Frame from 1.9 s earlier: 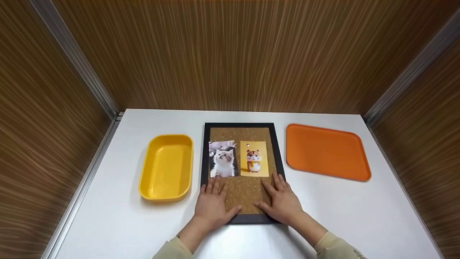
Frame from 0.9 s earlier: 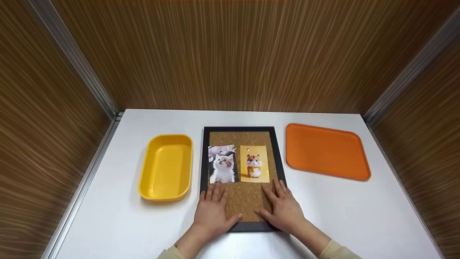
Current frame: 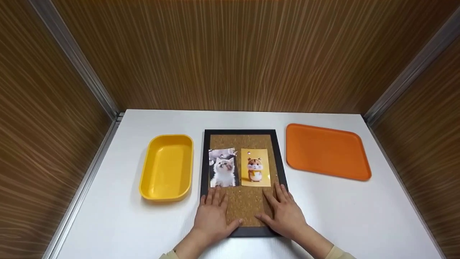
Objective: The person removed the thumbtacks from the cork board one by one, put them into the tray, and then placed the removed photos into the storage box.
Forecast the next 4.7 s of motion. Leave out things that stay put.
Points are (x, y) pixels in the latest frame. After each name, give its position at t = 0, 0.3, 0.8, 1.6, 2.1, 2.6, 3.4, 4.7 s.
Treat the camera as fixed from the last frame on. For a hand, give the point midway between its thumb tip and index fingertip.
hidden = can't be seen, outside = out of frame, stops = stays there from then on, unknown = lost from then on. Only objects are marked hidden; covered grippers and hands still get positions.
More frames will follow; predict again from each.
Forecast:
left hand: (238, 205) (237, 205) (245, 189) (255, 179) stops

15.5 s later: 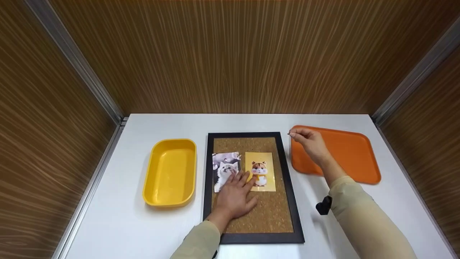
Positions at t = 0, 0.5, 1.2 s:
small metal thumbtack: (289, 134) (302, 134) (315, 139)
right hand: (293, 132) (306, 132) (319, 138)

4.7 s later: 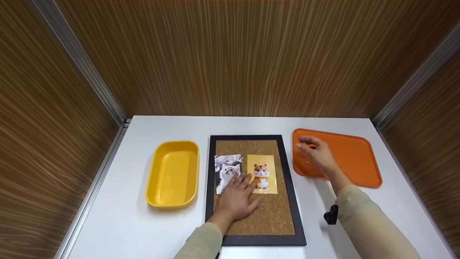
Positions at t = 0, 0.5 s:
right hand: (301, 140) (284, 142)

